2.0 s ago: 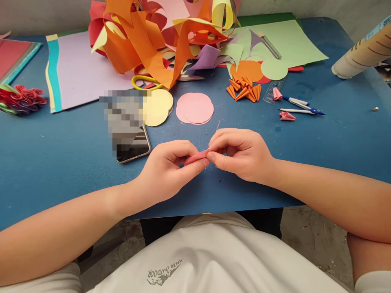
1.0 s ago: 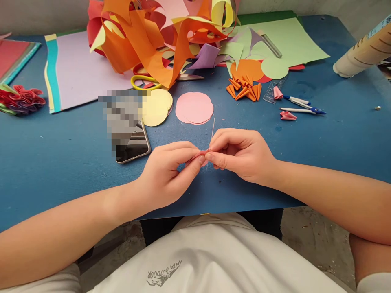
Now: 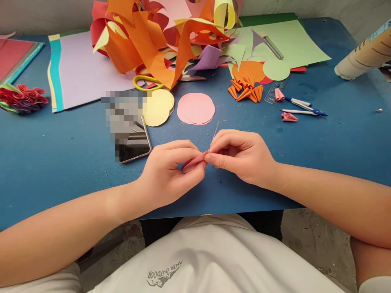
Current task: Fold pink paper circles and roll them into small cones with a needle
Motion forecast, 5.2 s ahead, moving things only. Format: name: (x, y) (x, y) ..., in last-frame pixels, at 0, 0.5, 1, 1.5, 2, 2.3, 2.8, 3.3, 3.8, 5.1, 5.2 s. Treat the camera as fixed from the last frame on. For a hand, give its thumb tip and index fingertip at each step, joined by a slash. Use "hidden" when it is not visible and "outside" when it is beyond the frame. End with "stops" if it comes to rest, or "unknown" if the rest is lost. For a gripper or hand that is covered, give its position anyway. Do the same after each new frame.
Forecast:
folded pink paper circle: (195, 162) (198, 156) (198, 158) (199, 155) (202, 160) (199, 163) (197, 162) (197, 165) (197, 159) stops
long metal needle: (211, 144) (214, 142) (214, 143) (215, 143) (217, 149) (217, 151) (217, 150) (215, 150) (214, 150) (217, 146) (214, 144)
left hand: (202, 161)/(195, 177) (205, 159)/(199, 172) (207, 161)/(201, 175) (206, 159)/(208, 172) (205, 164)/(207, 175) (205, 166)/(202, 178) (203, 163)/(198, 175) (201, 165)/(202, 176) (204, 162)/(199, 173) stops
right hand: (205, 163)/(209, 160) (207, 157)/(210, 160) (207, 162)/(211, 163) (207, 158)/(208, 160) (208, 167)/(217, 164) (207, 169)/(218, 167) (206, 164)/(208, 164) (202, 170)/(209, 168) (209, 160)/(206, 162) (210, 157)/(212, 163) (209, 157)/(210, 161)

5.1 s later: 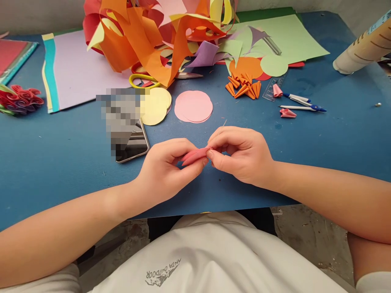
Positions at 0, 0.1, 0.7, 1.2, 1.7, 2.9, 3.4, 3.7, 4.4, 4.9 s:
long metal needle: (214, 143) (212, 142) (209, 136) (211, 142) (211, 142) (212, 143) (212, 145) (211, 145) (208, 145) (206, 144)
left hand: (204, 159)/(194, 172) (204, 158)/(196, 171) (204, 156)/(196, 169) (202, 161)/(194, 174) (201, 160)/(195, 172) (200, 159)/(185, 171) (200, 160)/(192, 172) (198, 159)/(188, 170) (199, 159)/(194, 172) (197, 161)/(192, 174)
right hand: (207, 155)/(209, 160) (207, 154)/(207, 159) (203, 153)/(202, 156) (202, 161)/(207, 160) (203, 157)/(202, 159) (201, 160)/(208, 158) (202, 159)/(202, 160) stops

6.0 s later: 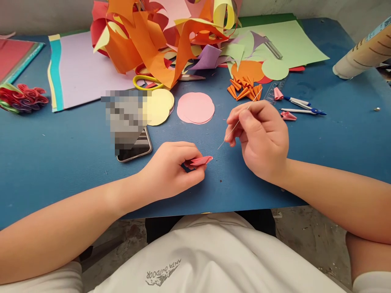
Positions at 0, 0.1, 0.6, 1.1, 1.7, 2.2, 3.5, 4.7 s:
folded pink paper circle: (199, 162) (198, 160) (195, 149) (205, 153) (212, 150) (213, 150) (213, 150) (205, 153)
long metal needle: (232, 130) (231, 127) (216, 144) (218, 149) (225, 141) (223, 142) (220, 147) (218, 160)
left hand: (201, 163)/(191, 175) (201, 161)/(193, 172) (198, 154)/(198, 160) (192, 156)/(211, 155) (199, 161)/(221, 159) (207, 168)/(223, 156) (204, 167)/(218, 160) (199, 155)/(201, 164)
right hand: (237, 115)/(234, 126) (236, 113)/(236, 118) (209, 159)/(207, 154) (213, 155)/(210, 159) (214, 152)/(214, 150) (213, 158)/(213, 149) (217, 158)/(208, 152) (209, 159)/(209, 164)

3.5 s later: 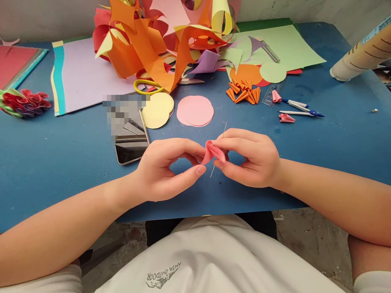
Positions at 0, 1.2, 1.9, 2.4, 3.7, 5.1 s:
folded pink paper circle: (212, 152) (205, 156) (196, 152) (196, 150) (195, 152) (194, 157)
long metal needle: (219, 150) (217, 163) (213, 144) (215, 143) (216, 139) hidden
left hand: (203, 170)/(217, 163) (198, 157)/(200, 167) (205, 154)/(190, 159) (204, 157)/(201, 140) (209, 159)/(199, 140) (205, 160)/(202, 164)
right hand: (216, 160)/(207, 154) (209, 161)/(208, 166) (210, 148)/(204, 142) (208, 148)/(208, 144) (206, 153)/(207, 158) (205, 158)/(207, 161)

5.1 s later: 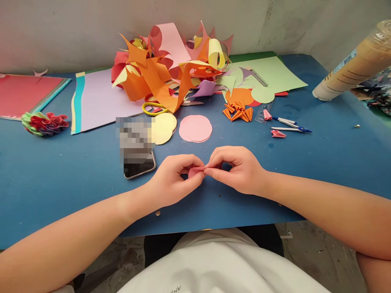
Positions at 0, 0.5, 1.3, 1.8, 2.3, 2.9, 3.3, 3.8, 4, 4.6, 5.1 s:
left hand: (206, 173)/(203, 177) (209, 171)/(204, 178) (215, 177)/(204, 181) (213, 180)/(203, 180) (213, 178)/(204, 178) (211, 180)/(203, 179) (212, 183)/(205, 179) (213, 185)/(207, 180) (211, 182)/(206, 179) (213, 184)/(205, 180) (212, 171)/(205, 175)

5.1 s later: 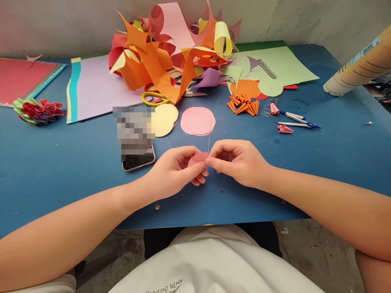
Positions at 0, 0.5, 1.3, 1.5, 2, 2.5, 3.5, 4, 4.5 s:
folded pink paper circle: (198, 160) (200, 160) (197, 164) stops
long metal needle: (208, 151) (208, 153) (206, 156) (207, 164) (212, 160) (212, 158) (216, 153) (220, 149) (220, 152)
left hand: (214, 165)/(207, 169) (218, 164)/(211, 172) (216, 171)/(202, 174) (215, 172)/(207, 174) (215, 165)/(209, 177) (210, 174)/(206, 180) (212, 179)/(205, 177) (211, 174)/(204, 173) (212, 177)/(207, 177)
right hand: (204, 166)/(209, 165) (206, 163)/(210, 165) (205, 166)/(206, 166) (205, 163)/(208, 165) (207, 161)/(206, 155) (205, 160)/(213, 166) (206, 172)/(210, 170) stops

